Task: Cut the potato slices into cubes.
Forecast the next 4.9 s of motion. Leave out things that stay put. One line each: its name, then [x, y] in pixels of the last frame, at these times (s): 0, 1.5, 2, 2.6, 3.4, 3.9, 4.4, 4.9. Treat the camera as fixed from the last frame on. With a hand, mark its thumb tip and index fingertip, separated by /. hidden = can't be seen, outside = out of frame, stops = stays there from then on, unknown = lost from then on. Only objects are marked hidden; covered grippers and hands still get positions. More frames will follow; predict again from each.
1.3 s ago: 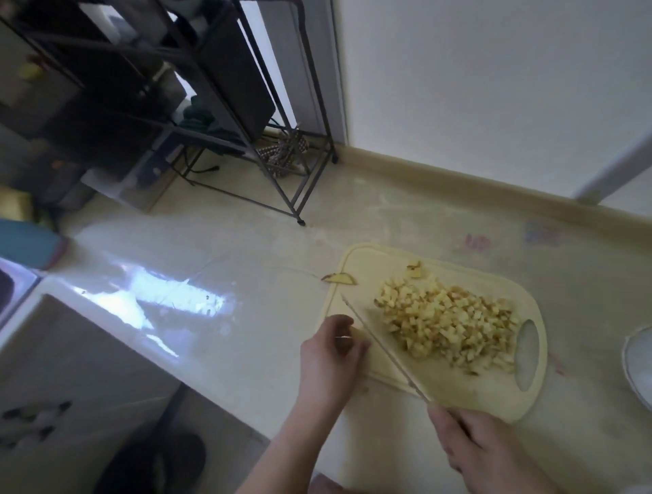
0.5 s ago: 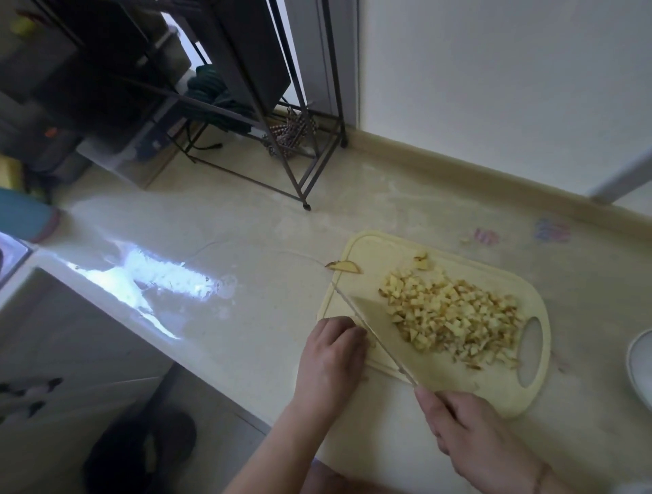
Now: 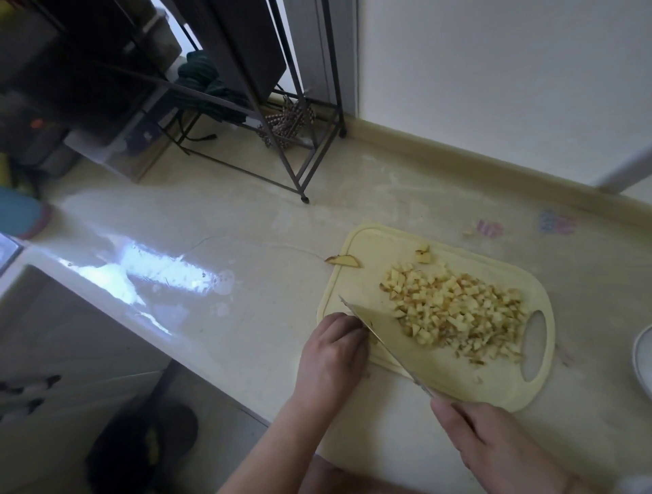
cleaver with wooden handle: [397, 362] [401, 355] [403, 366] [408, 345] [392, 335] [393, 358] [380, 344] [380, 355]
potato slice: [367, 335] hidden hidden [373, 321] [371, 324] [366, 322] [362, 321] [361, 327]
left hand: [364, 333]/[367, 329] [366, 330]/[370, 329] [366, 335]/[368, 331] [367, 330]/[370, 330] [368, 332]/[372, 329] [362, 335]/[365, 331] [361, 336]/[364, 333] [355, 342]/[352, 341]
right hand: [437, 396]/[457, 428] [443, 400]/[473, 436] [445, 406]/[475, 442] [441, 393]/[474, 427] [429, 377]/[462, 417] [434, 407]/[466, 441] [416, 385]/[452, 426] [418, 398]/[457, 430]

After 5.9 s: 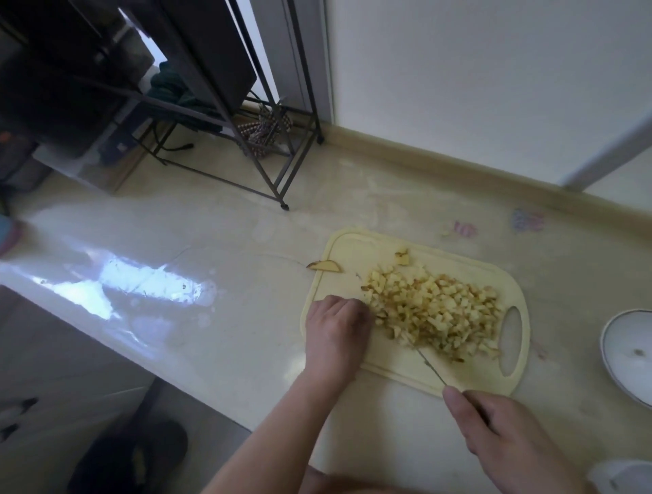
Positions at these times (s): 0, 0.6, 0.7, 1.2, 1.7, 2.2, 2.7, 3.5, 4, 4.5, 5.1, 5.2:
cleaver with wooden handle: [413, 344] [436, 364] [439, 366] [428, 363] [397, 344] [369, 340] [370, 352] [378, 332] [365, 330] [364, 331] [359, 332] [353, 320]
potato slice: [325, 266] [325, 266] [325, 266] [325, 266] [333, 310] [354, 326] [349, 327] [350, 321] [343, 316] stops
left hand: [360, 320]/[361, 320] [403, 331]/[385, 322] [411, 333]/[387, 319] [315, 276]/[321, 255] [340, 312]/[329, 290] [345, 340]/[353, 330] [336, 333]/[345, 329] [335, 325]/[341, 317] [340, 328]/[333, 320] [339, 327]/[338, 316] [342, 322]/[345, 320] [342, 323]/[344, 321]
right hand: [449, 390]/[476, 425] [478, 437]/[490, 420] [476, 438]/[492, 423] [472, 423]/[505, 435] [430, 397]/[459, 431] [398, 383]/[424, 423] [405, 399]/[437, 429] [409, 376]/[433, 419] [395, 375]/[423, 415] [396, 377]/[427, 415] [389, 367]/[418, 410] [385, 359]/[412, 402]

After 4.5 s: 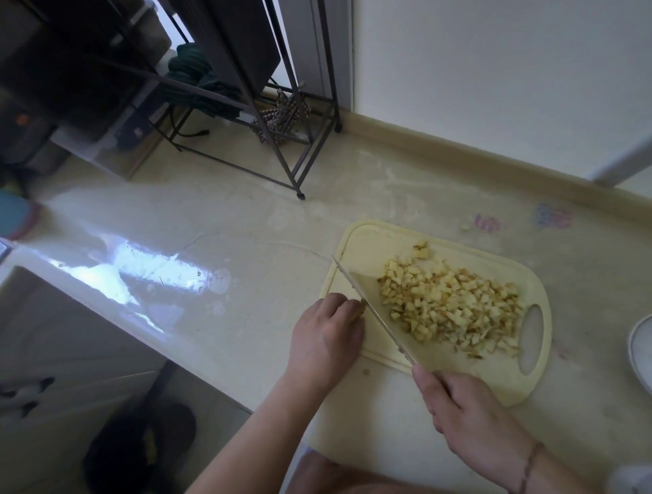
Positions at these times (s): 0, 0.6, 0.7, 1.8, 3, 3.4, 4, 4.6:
cleaver with wooden handle: [383, 324] [377, 324] [371, 312] [379, 320] [373, 324] [367, 333] [400, 318] [452, 380]
left hand: [355, 319]/[353, 308] [357, 314]/[360, 313] [358, 315]/[360, 313] [352, 322]/[355, 316] [342, 326]/[346, 320] [347, 326]/[351, 321] [366, 311]/[372, 308] [403, 341]/[393, 335]
right hand: [416, 372]/[446, 411] [409, 361]/[436, 406] [404, 353]/[430, 397] [417, 356]/[445, 401] [405, 370]/[439, 406] [404, 375]/[437, 417] [434, 361]/[454, 407] [453, 416]/[483, 413]

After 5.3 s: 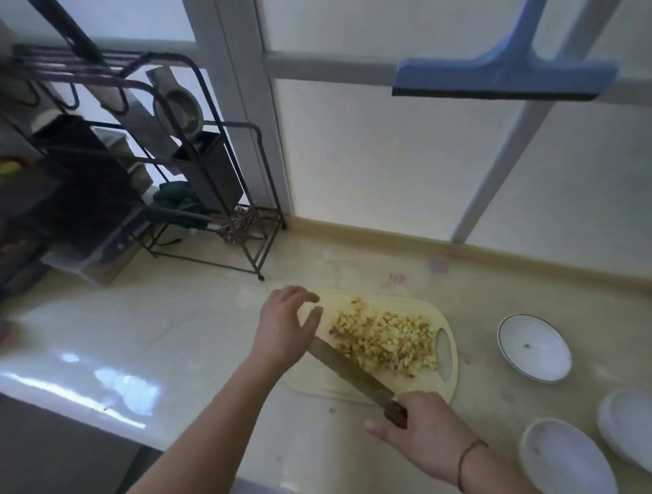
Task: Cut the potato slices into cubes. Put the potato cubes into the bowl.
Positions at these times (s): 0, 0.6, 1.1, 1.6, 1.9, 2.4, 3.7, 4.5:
cleaver with wooden handle: [359, 377] [480, 369] [464, 368] [464, 374] [458, 367] [437, 366] [445, 387] [571, 403]
handful of potato cubes: hidden [420, 339] [420, 339] [420, 339] [420, 339] [417, 342] [430, 361] [557, 369]
left hand: [316, 306]/[315, 301] [421, 355]/[415, 328] [414, 345]/[403, 314] [415, 351]/[403, 318] [417, 349]/[405, 317] [429, 352]/[418, 315] [445, 364]/[436, 340] [569, 379]/[554, 360]
right hand: [365, 418]/[407, 432] [477, 417]/[487, 435] [465, 404]/[466, 417] [464, 417]/[465, 428] [459, 405]/[461, 422] [440, 396]/[443, 418] [452, 417]/[454, 449] [583, 436]/[576, 466]

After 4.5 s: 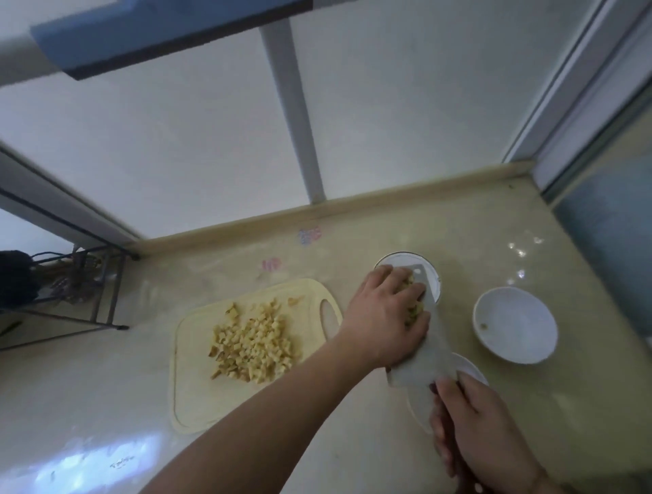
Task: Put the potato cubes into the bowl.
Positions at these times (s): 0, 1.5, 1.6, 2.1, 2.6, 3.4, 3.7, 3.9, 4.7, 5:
cleaver with wooden handle: [423, 341] [462, 355] [469, 361] [482, 344] [488, 328] [336, 319] [323, 329] [315, 341] [287, 349] [288, 351]
handful of potato cubes: [412, 308] hidden [425, 286] [405, 285] stops
left hand: [424, 313]/[416, 294] [428, 280]/[429, 279] [424, 280]/[428, 276] [417, 238]/[426, 237] [378, 279]/[380, 275] [261, 316]/[254, 298] [278, 338]/[263, 304] [292, 340]/[272, 299] [288, 330]/[271, 304] [289, 332]/[275, 307]
right hand: [435, 373]/[434, 405] [476, 398]/[498, 425] [495, 400]/[505, 424] [511, 384]/[518, 415] [517, 364]/[521, 396] [351, 371]/[356, 383] [341, 373]/[346, 388] [335, 380]/[340, 394] [293, 390]/[301, 401] [296, 393]/[307, 405]

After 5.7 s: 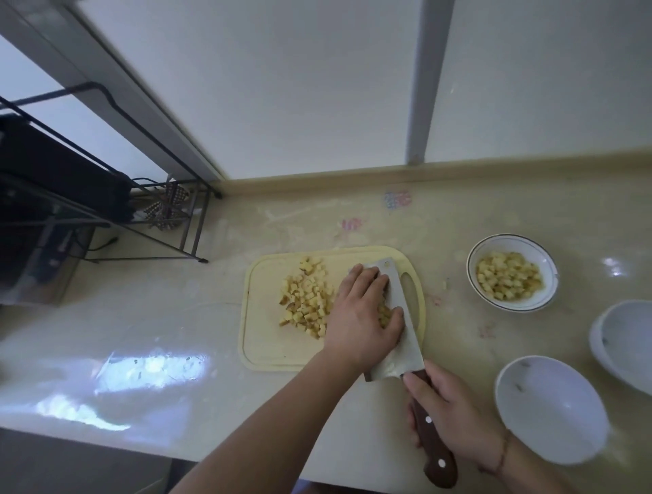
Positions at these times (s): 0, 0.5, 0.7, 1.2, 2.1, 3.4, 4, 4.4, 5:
cleaver with wooden handle: [395, 331] [532, 330] [567, 341] [563, 327] [571, 329] [627, 372] [640, 384] [634, 394] outside
handful of potato cubes: [381, 314] [523, 303] [567, 305] [561, 287] [535, 272] [540, 271] stops
left hand: [397, 305]/[380, 278] [540, 301]/[510, 265] [575, 311]/[545, 280] [563, 292]/[555, 263] [545, 272]/[549, 261] [548, 227]/[550, 227] [537, 248]/[526, 223] [532, 277]/[515, 239] outside
right hand: [404, 376]/[415, 396] [536, 382]/[542, 406] [573, 392]/[575, 421] [568, 368]/[574, 398] [581, 372]/[593, 403] outside outside outside outside

